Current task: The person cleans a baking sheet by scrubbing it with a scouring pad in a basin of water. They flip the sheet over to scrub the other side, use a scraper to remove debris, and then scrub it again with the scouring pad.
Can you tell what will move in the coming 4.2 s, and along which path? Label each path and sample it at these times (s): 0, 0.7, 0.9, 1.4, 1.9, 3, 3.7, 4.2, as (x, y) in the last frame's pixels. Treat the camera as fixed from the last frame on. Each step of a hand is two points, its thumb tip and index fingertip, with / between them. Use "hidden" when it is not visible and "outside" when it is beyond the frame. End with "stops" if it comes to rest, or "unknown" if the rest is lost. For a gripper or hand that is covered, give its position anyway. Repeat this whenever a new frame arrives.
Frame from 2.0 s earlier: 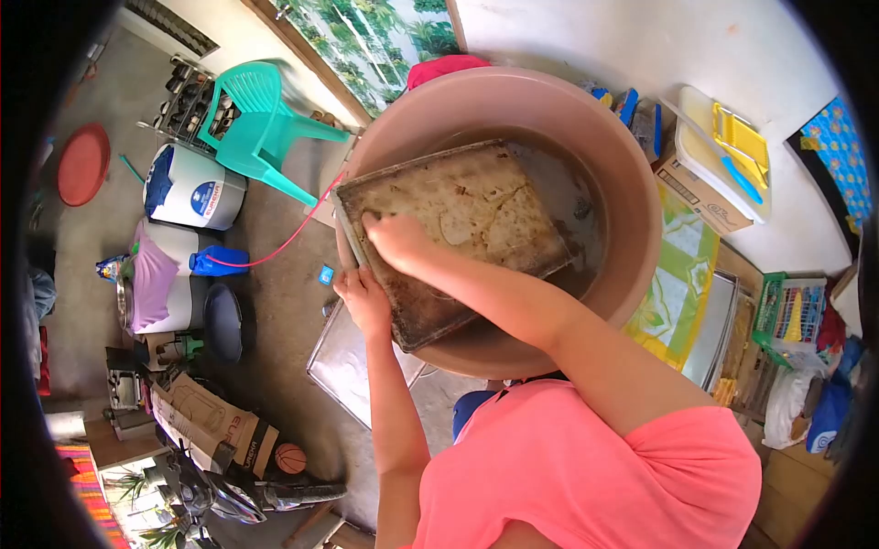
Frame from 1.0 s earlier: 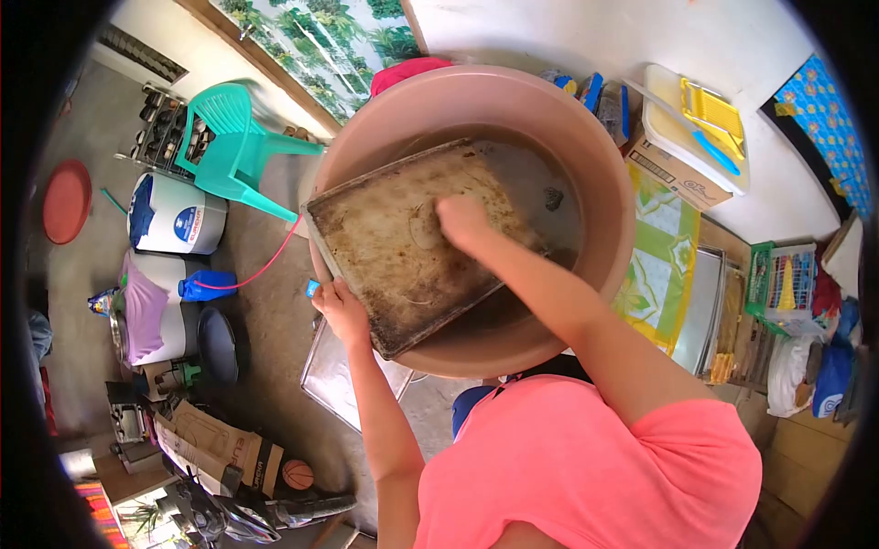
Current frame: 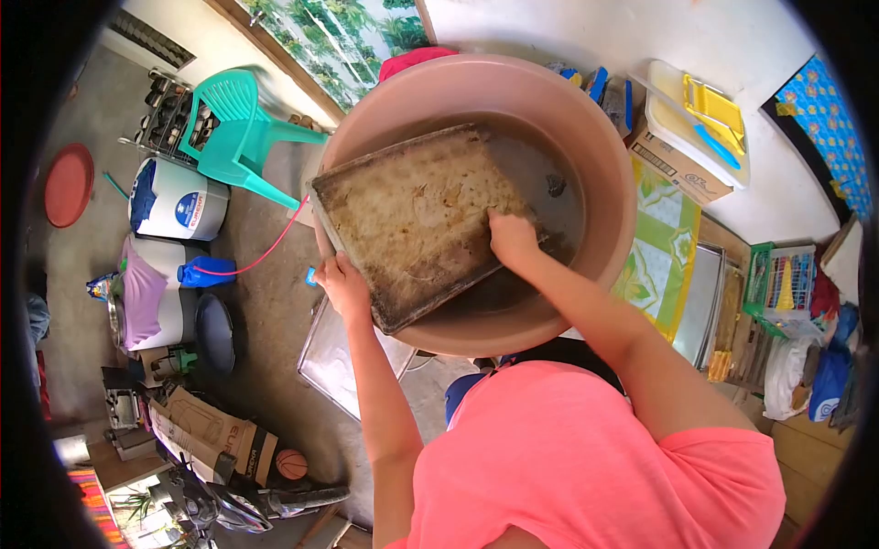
dark flat scouring pad: (494, 217) (477, 234) (472, 240) (458, 254) (540, 185) (449, 209) (420, 255) (410, 287)
right hand: (496, 228)/(494, 222) (496, 258)/(498, 259) (455, 276)/(457, 270) (461, 270)/(464, 264) (543, 190)/(553, 172) (455, 222)/(442, 196) (429, 270)/(412, 246) (415, 297)/(394, 279)

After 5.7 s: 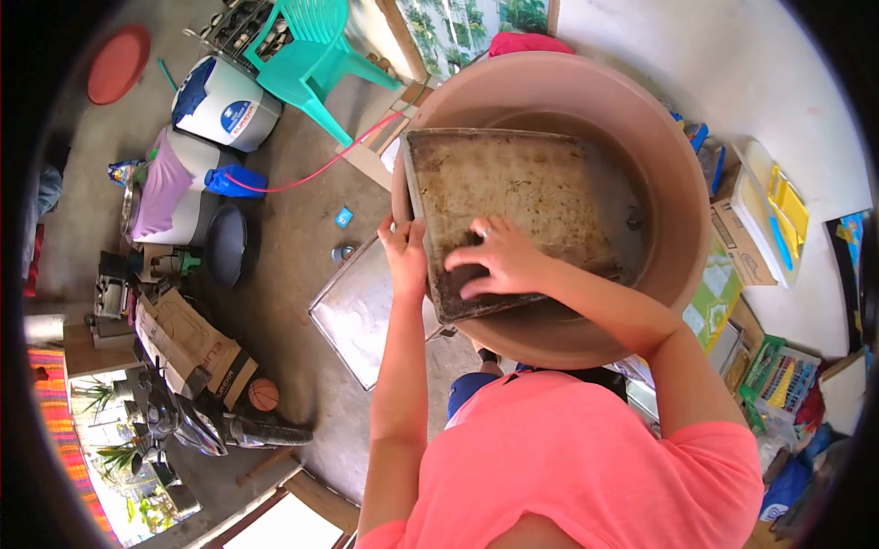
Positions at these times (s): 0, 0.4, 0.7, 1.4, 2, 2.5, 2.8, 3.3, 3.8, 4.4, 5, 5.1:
dark flat scouring pad: (467, 274) (505, 282) (517, 273) (539, 269) (482, 136) (450, 126) (437, 132) (433, 146) (436, 143) (519, 142) (557, 136) (524, 132)
right hand: (468, 294)/(455, 266) (505, 298)/(496, 271) (513, 289)/(505, 262) (536, 289)/(526, 264) (472, 146)/(487, 124) (440, 134)/(448, 111) (424, 141)/(435, 118) (425, 155)/(433, 130) (431, 155)/(436, 130) (510, 151)/(524, 131) (547, 137)/(561, 126) (513, 138)/(527, 122)

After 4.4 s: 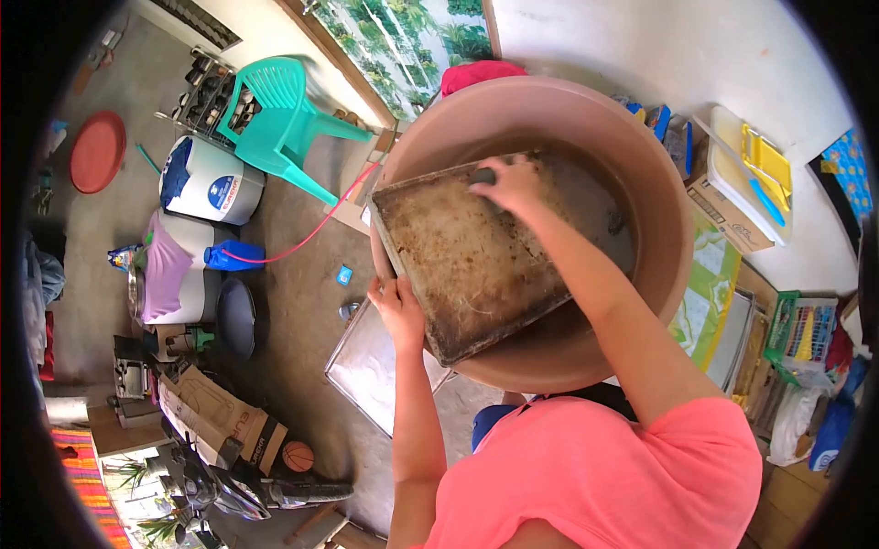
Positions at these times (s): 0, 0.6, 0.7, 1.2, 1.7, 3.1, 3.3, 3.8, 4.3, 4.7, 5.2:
stained metal baking sheet: (478, 251) (477, 248) (473, 249) (480, 250) (479, 257) (521, 247) (521, 247) (493, 246) stops
dark flat scouring pad: (482, 178) (519, 161) (486, 167) (419, 183) (415, 222) (543, 243) (513, 254) (514, 275) (515, 293) (531, 233) (527, 207)
left hand: (402, 279)/(402, 284) (401, 278)/(401, 281) (403, 279)/(402, 282) (404, 278)/(404, 282) (404, 278)/(404, 282) (493, 259)/(493, 258) (507, 258)/(523, 257) (478, 319)/(484, 309) (511, 314)/(521, 299) (530, 251)/(529, 246) (525, 222)/(526, 217)
right hand: (475, 190)/(485, 166) (510, 166)/(522, 150) (476, 176)/(487, 156) (414, 195)/(420, 172) (412, 238)/(407, 211) (544, 244)/(541, 234) (527, 287)/(527, 275) (577, 237)/(583, 215) (571, 278)/(576, 237) (570, 277)/(575, 236) (568, 280)/(571, 232)

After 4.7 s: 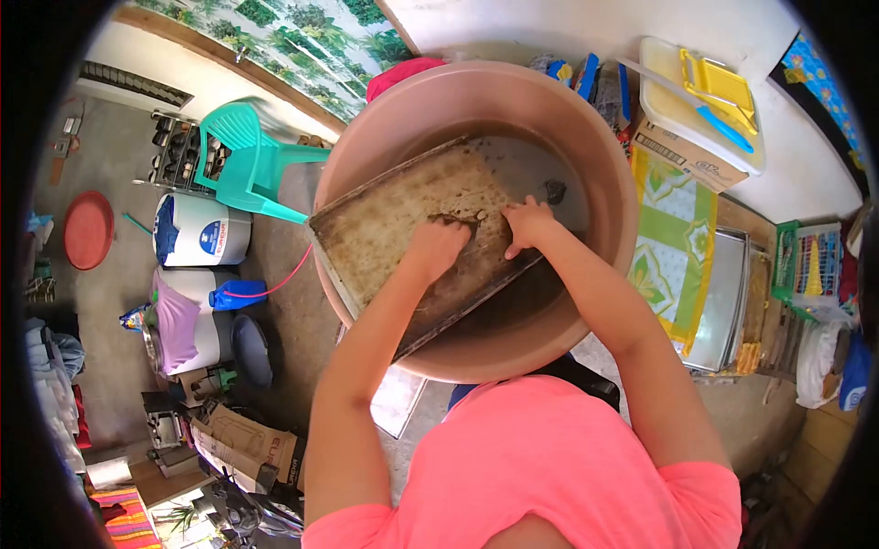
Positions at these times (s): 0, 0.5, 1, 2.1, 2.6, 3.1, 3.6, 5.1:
stained metal baking sheet: (420, 239) (421, 240) (421, 240) (412, 220) (404, 243) (409, 244) (387, 261) (387, 246)
dark flat scouring pad: (455, 225) (452, 200) (463, 215) (400, 247) (365, 278) (369, 295) (389, 285) (392, 283)
left hand: (455, 243)/(455, 238) (451, 215)/(453, 209) (462, 231)/(465, 221) (397, 265)/(403, 249) (360, 282)/(356, 287) (360, 283)/(355, 290) (384, 289)/(392, 292) (345, 283)/(344, 287)
right hand: (510, 258)/(511, 215) (509, 262)/(506, 212) (508, 263)/(504, 207) (506, 263)/(499, 205) (477, 251)/(470, 210) (504, 272)/(503, 242) (398, 329)/(390, 258) (397, 302)/(380, 268)

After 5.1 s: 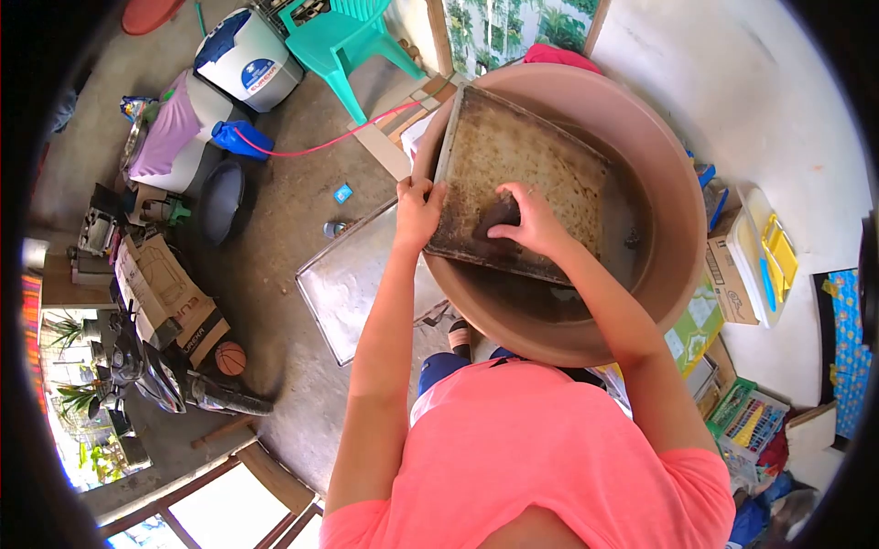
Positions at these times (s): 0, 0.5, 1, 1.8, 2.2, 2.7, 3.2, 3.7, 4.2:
dark flat scouring pad: (500, 218) (532, 232) (550, 236) (540, 238) (489, 151) (475, 182) (469, 208) (502, 209) (514, 235)
right hand: (492, 238)/(498, 198) (523, 252)/(534, 213) (542, 251)/(556, 217) (531, 261)/(545, 220) (472, 163)/(496, 131) (462, 203)/(480, 164) (457, 228)/(471, 182) (491, 225)/(508, 184) (504, 253)/(518, 210)

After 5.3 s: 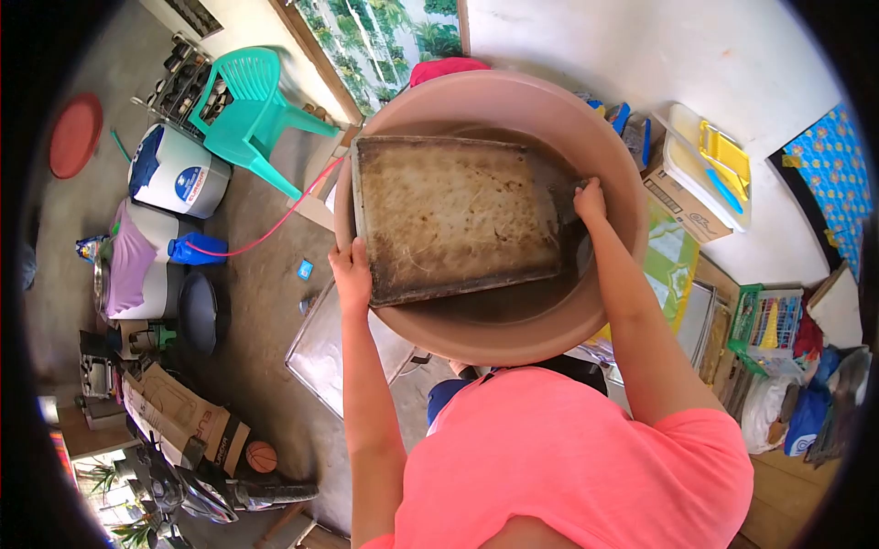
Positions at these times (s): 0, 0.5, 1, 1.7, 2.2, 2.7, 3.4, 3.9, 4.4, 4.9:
stained metal baking sheet: (456, 217) (458, 213) (452, 212) (448, 210) (446, 211) stops
dark flat scouring pad: (577, 203) (545, 169) (492, 158) (475, 154) (438, 150) (405, 140) (385, 137) (376, 123) stops
right hand: (578, 188)/(590, 181) (559, 152)/(571, 151) (481, 148)/(514, 134) (465, 146)/(493, 125) (424, 145)/(452, 117) (393, 142)/(416, 106) (375, 141)/(389, 101) (366, 133)/(377, 103) (372, 138)/(374, 121) (370, 142)/(372, 123)

